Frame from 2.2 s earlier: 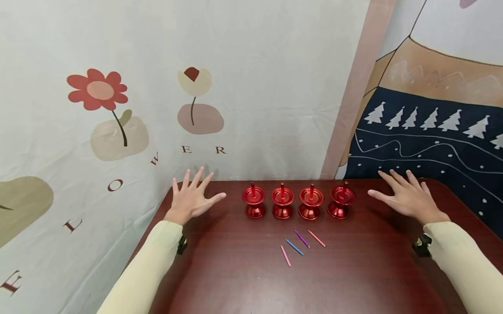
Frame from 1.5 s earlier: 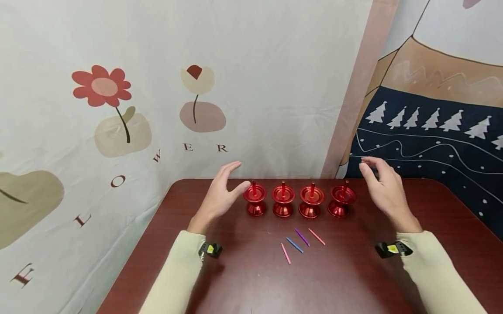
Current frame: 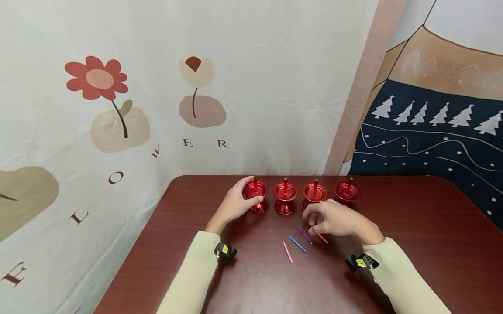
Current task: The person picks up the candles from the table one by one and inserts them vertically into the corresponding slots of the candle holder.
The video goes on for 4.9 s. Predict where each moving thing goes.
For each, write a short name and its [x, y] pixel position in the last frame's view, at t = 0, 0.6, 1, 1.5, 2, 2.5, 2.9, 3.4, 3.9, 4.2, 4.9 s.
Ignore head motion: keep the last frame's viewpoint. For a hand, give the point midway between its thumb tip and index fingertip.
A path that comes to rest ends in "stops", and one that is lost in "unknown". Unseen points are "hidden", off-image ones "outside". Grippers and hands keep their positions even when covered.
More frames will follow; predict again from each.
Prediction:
red metal candle holder: [256, 195] [256, 195] [256, 195] [256, 195] [256, 195] [258, 198] [258, 200] [256, 204] stops
coral red candle: [322, 238] [318, 233] [317, 232] [317, 230] [316, 234] [313, 226] [298, 221] [286, 207] [267, 183] [259, 178] [255, 182]
left hand: [251, 187] [252, 189] [252, 190] [251, 191] [251, 192] [251, 193] [252, 194] [253, 199] stops
right hand: [300, 228] [315, 238] [316, 236] [316, 235] [316, 236] [315, 232] [297, 226] [282, 215] [260, 190] [252, 183] [248, 186]

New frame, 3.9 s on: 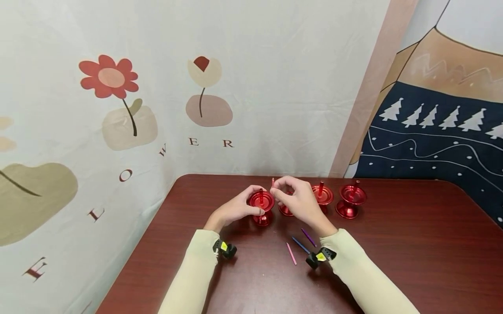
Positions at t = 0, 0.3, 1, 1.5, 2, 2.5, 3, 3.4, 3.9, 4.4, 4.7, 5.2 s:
red metal candle holder: [262, 208] [262, 207] [261, 207] [261, 207] [260, 207] [260, 208] [261, 207] [261, 204] [261, 202] [262, 201] [259, 197] [256, 196]
coral red candle: [273, 184] [264, 178] [259, 181] [258, 182] [257, 182] [257, 183] [256, 177] stops
left hand: [258, 202] [258, 201] [258, 201] [258, 201] [258, 200] [258, 200] [257, 201] [257, 199] [263, 187] [265, 195] [261, 183] [278, 169]
right hand: [265, 191] [257, 184] [253, 187] [251, 185] [250, 186] [250, 187] [261, 186] [303, 178] [304, 185] [302, 192] [302, 200] [299, 209]

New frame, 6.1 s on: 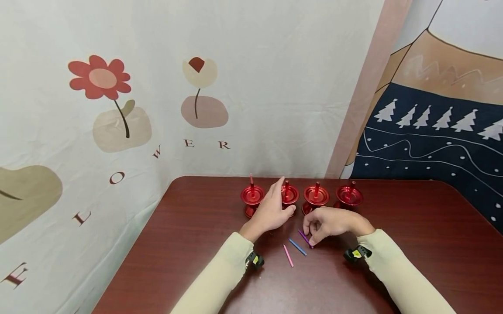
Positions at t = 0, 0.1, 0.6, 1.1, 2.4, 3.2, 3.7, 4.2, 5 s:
purple candle: [305, 238] [305, 238] [304, 238] [303, 237] [299, 232] [297, 210] [296, 180] [290, 175] [291, 175]
right hand: [303, 241] [303, 240] [303, 241] [302, 241] [303, 238] [292, 220] [286, 188] [281, 182] [279, 178]

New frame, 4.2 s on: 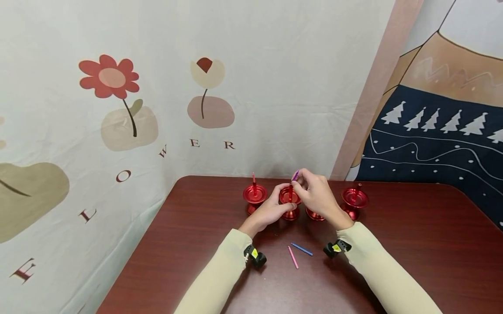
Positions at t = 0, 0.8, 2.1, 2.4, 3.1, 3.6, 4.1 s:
right hand: [287, 183] [285, 179] [282, 180] [283, 181] [284, 182] [299, 187] [304, 226]

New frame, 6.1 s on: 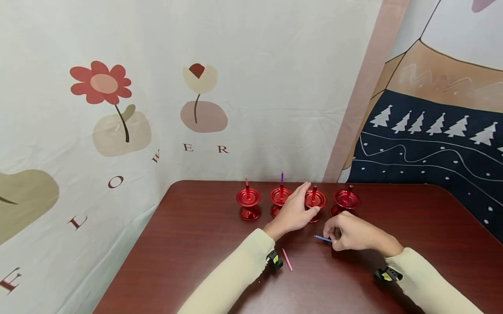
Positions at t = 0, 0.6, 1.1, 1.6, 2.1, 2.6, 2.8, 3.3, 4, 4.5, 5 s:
blue candle: [323, 238] [329, 198] [323, 175] [319, 178] stops
pink candle: [287, 259] [287, 259] [287, 259] [287, 259] [287, 259] [287, 259] [287, 259] [287, 260] [302, 252] [328, 242] [347, 233]
left hand: [309, 194] [310, 194] [310, 194] [309, 195] [310, 196] [310, 196] [308, 196] [309, 197] [310, 197] [308, 200] [325, 213]
right hand: [325, 242] [323, 206] [314, 182] [312, 183] [310, 185] [315, 192] [311, 215] [284, 260] [301, 257] [328, 247] [348, 239]

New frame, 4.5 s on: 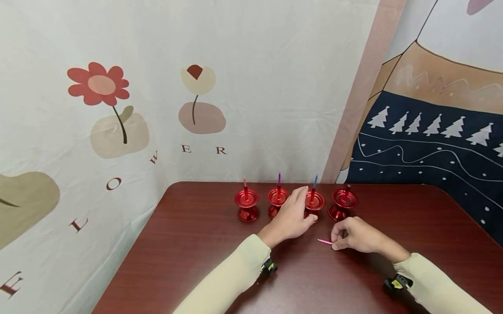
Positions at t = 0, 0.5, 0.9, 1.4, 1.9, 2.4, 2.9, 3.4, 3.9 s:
pink candle: [326, 242] [345, 233] [354, 230] [356, 230] [364, 217] [368, 193] [359, 178] [353, 180] [352, 180]
left hand: [306, 201] [323, 214] [336, 202] [338, 195] [338, 201] stops
right hand: [326, 248] [346, 239] [355, 236] [359, 236] [363, 226] [359, 199] [349, 181] [345, 183] [345, 185]

